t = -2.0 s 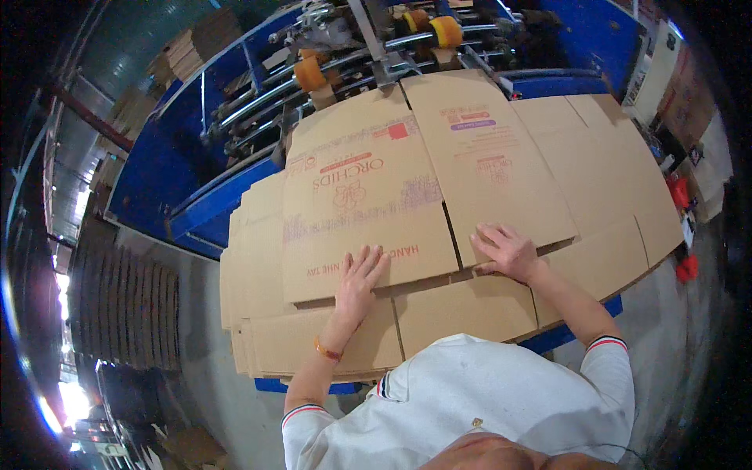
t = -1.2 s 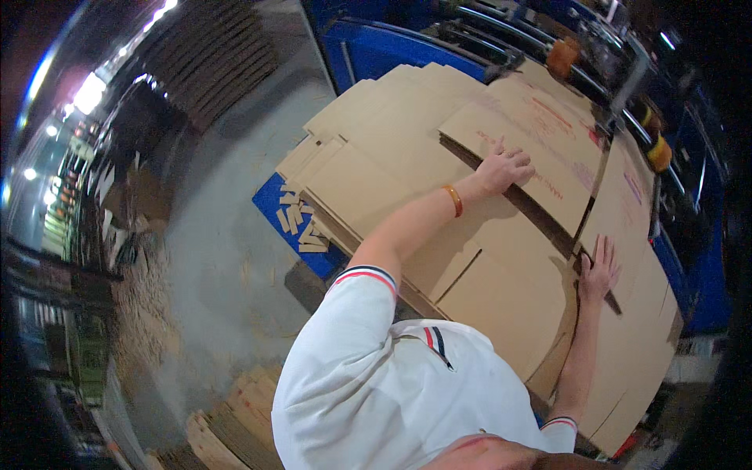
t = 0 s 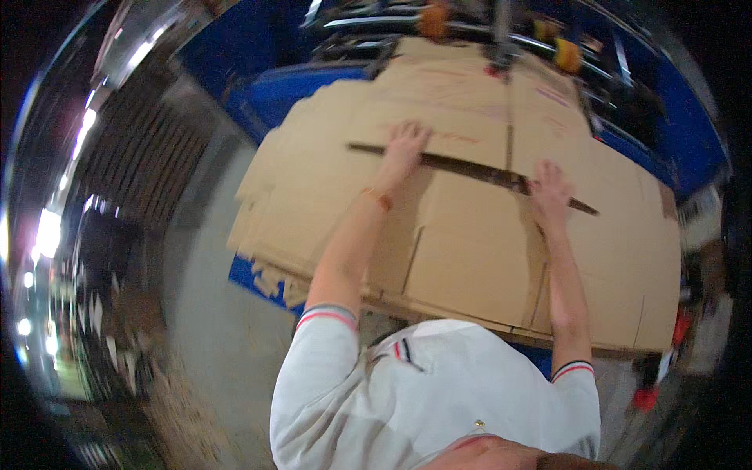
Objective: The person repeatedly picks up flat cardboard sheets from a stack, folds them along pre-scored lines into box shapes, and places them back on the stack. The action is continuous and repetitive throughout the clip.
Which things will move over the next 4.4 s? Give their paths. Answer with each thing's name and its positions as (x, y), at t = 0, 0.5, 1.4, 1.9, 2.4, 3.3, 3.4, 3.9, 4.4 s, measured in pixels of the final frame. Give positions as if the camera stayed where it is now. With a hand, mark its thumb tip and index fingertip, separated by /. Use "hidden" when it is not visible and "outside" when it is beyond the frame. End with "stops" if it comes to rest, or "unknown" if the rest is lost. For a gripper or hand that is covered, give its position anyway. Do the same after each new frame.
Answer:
printed cardboard box blank: (488, 117) (512, 66) (512, 66) (512, 66) (512, 66) hidden hidden hidden hidden
printed cardboard box blank: (470, 235) (470, 235) (536, 202) (464, 222) (463, 207) (485, 195) (484, 191) (486, 199) (482, 202)
left hand: (420, 145)/(430, 128) (417, 127)/(416, 108) (423, 158)/(421, 135) (332, 248)/(324, 223) (251, 194)/(244, 185) (402, 264)/(435, 240) (396, 271)/(429, 240) (359, 127)/(350, 146) (357, 130)/(347, 149)
right hand: (532, 184)/(542, 163) (538, 155)/(553, 136) (513, 144)/(525, 140) (570, 278)/(593, 270) (626, 365)/(625, 356) (514, 297)/(526, 264) (541, 276)/(545, 251) (614, 180)/(598, 183) (605, 187)/(604, 198)

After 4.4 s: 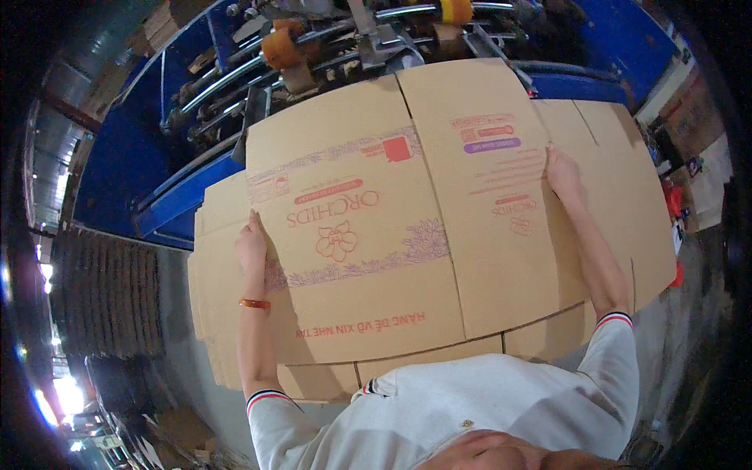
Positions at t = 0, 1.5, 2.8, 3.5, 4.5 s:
printed cardboard box blank: (417, 217) (376, 114) (372, 76) (372, 76) hidden
printed cardboard box blank: (605, 211) (605, 211) (391, 314) (402, 279) (396, 166)
left hand: (252, 212)/(255, 230) (340, 192)/(309, 163) (247, 427)/(219, 387) (225, 336)/(215, 328) (332, 228)/(350, 199)
right hand: (551, 147)/(552, 156) (470, 153)/(479, 118) (587, 277)/(604, 268) (633, 324)/(644, 312) (453, 211)/(448, 184)

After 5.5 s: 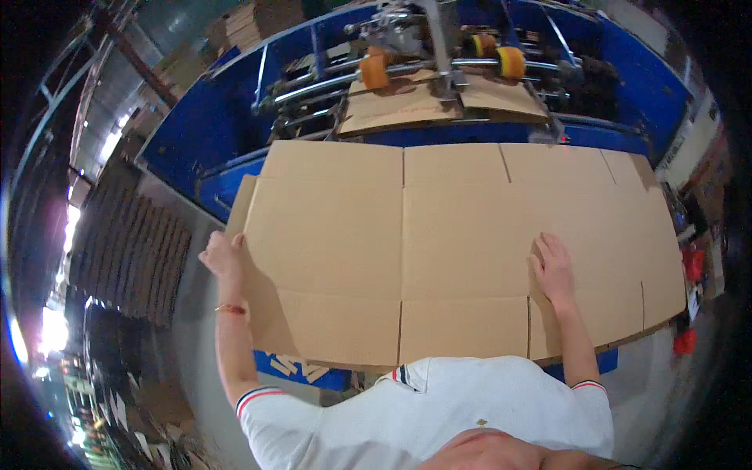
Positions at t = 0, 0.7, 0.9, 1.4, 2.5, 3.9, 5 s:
printed cardboard box blank: (452, 244) (451, 248) (462, 249) (493, 244) (442, 128) (442, 128) hidden
printed cardboard box blank: hidden hidden (314, 340) (314, 340) (314, 340) (388, 288) (473, 276)
left hand: (242, 236)/(223, 237) (259, 312)/(240, 293) (241, 286)/(227, 272) (366, 303)/(375, 274) (343, 229)/(336, 210) (306, 309)/(274, 327) (272, 311)/(275, 304)
right hand: (536, 259)/(542, 240) (650, 339)/(646, 335) (646, 346)/(641, 336) (577, 282)/(590, 262) (522, 223)/(529, 199) (621, 276)/(626, 267) (656, 318)/(658, 314)

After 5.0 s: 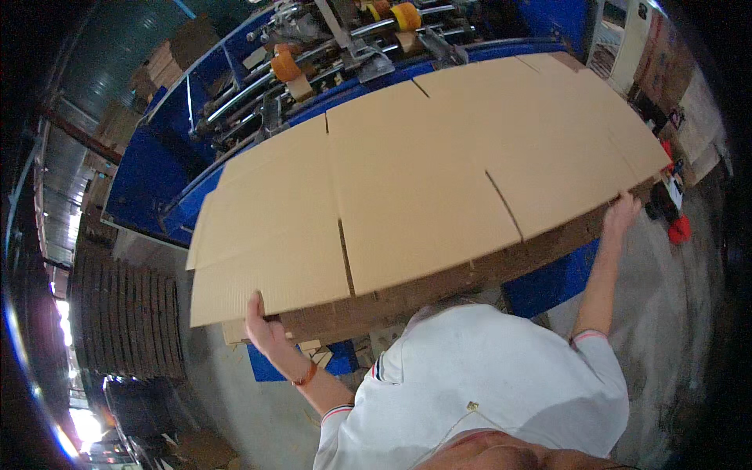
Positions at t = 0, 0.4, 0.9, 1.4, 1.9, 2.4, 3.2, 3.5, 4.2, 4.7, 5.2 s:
printed cardboard box blank: (405, 188) (401, 190) (391, 162) (409, 150) (378, 152) (403, 143) (394, 136) (374, 81) (320, 55) stops
printed cardboard box blank: hidden (442, 275) (442, 275) (442, 275) (442, 275) (442, 275) (442, 275) (442, 275) (442, 275) (405, 202) (400, 191)
left hand: (246, 297)/(249, 291) (232, 290)/(219, 284) (273, 271)/(268, 261) (361, 271)/(381, 235) (323, 223)/(309, 213) (278, 193)/(276, 213) (277, 182)/(275, 202) (362, 247)/(343, 219) (313, 184)/(286, 171) (239, 268)/(225, 272) (165, 306)/(183, 271)
right hand: (631, 186)/(632, 184) (621, 221)/(624, 215) (562, 190)/(564, 168) (497, 229)/(480, 205) (523, 134)/(515, 128) (522, 96)/(514, 110) (496, 104)/(500, 99) (503, 198)/(499, 176) (480, 130)/(478, 108) (516, 167)/(513, 152) (539, 198)/(538, 185)

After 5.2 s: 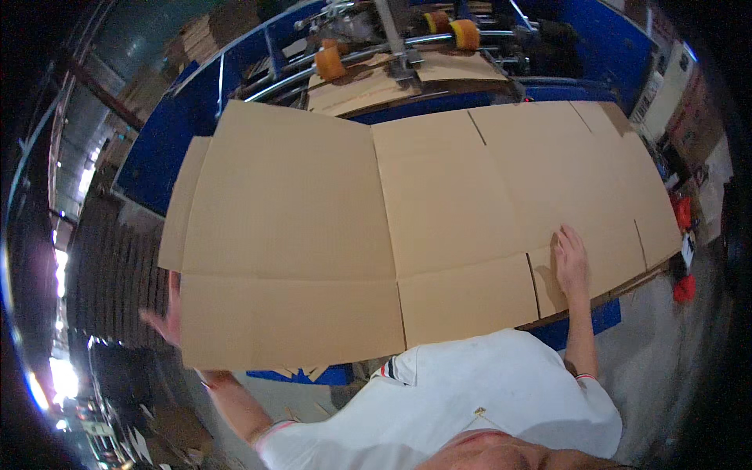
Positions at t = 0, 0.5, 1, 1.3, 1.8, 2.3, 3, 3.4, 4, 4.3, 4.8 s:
printed cardboard box blank: (429, 223) (421, 235) (434, 204) (440, 193) (431, 167) (416, 151) (421, 129) (398, 81) stops
printed cardboard box blank: hidden (462, 312) (462, 312) (462, 312) (462, 312) (462, 312) (462, 312) (462, 312) (336, 247) (375, 239) (448, 241)
left hand: (162, 304)/(185, 269) (212, 298)/(195, 287) (281, 272)/(275, 260) (370, 296)/(390, 269) (369, 250)/(392, 224) (371, 214)/(382, 193) (377, 175)/(372, 171) (306, 203)/(284, 197) (241, 252)/(226, 264) (189, 262)/(201, 249) (259, 321)/(244, 306)
right hand: (560, 248)/(561, 234) (645, 292)/(639, 285) (585, 230)/(595, 212) (521, 259)/(520, 235) (484, 237)/(478, 213) (484, 192)/(472, 172) (484, 166)/(484, 139) (483, 129)/(497, 108) (487, 143)/(490, 126) (517, 206)/(518, 183) (649, 297)/(641, 295)

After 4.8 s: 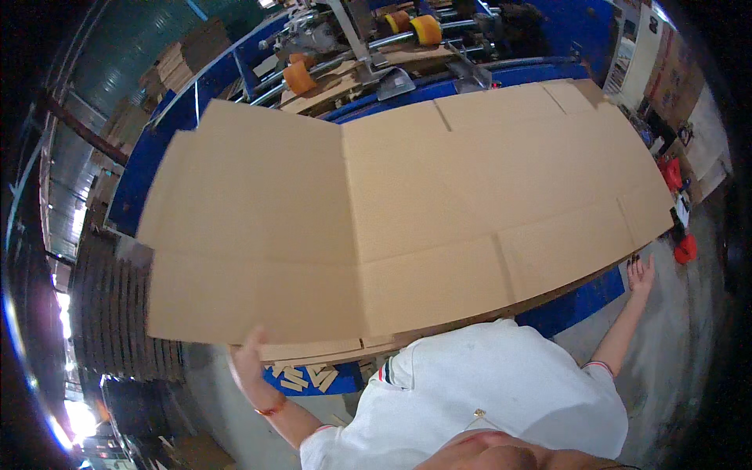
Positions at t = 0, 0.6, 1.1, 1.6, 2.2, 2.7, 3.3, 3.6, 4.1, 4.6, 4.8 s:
printed cardboard box blank: (411, 217) (406, 198) (414, 181) (385, 129) (333, 94) (333, 94) (333, 94) (333, 94) hidden hidden hidden
printed cardboard box blank: (317, 350) (317, 350) (317, 350) (317, 350) (407, 230) (393, 230) (386, 232) (392, 242) (401, 209) (412, 200) (410, 193)
left hand: (258, 330)/(244, 319) (274, 303)/(267, 296) (373, 302)/(387, 277) (344, 219)/(358, 192) (228, 297)/(222, 305) (205, 290)/(194, 301) (209, 385)/(210, 353) (219, 337)/(203, 328) (272, 305)/(263, 294) (353, 307)/(371, 277) (352, 292)/(370, 266)
right hand: (653, 251)/(644, 251) (580, 226)/(584, 209) (493, 276)/(484, 249) (456, 182)/(445, 161) (508, 192)/(505, 174) (510, 189)/(509, 175) (611, 243)/(622, 238) (646, 255)/(638, 247) (569, 221)/(576, 199) (475, 278)/(463, 260) (473, 260)/(461, 246)

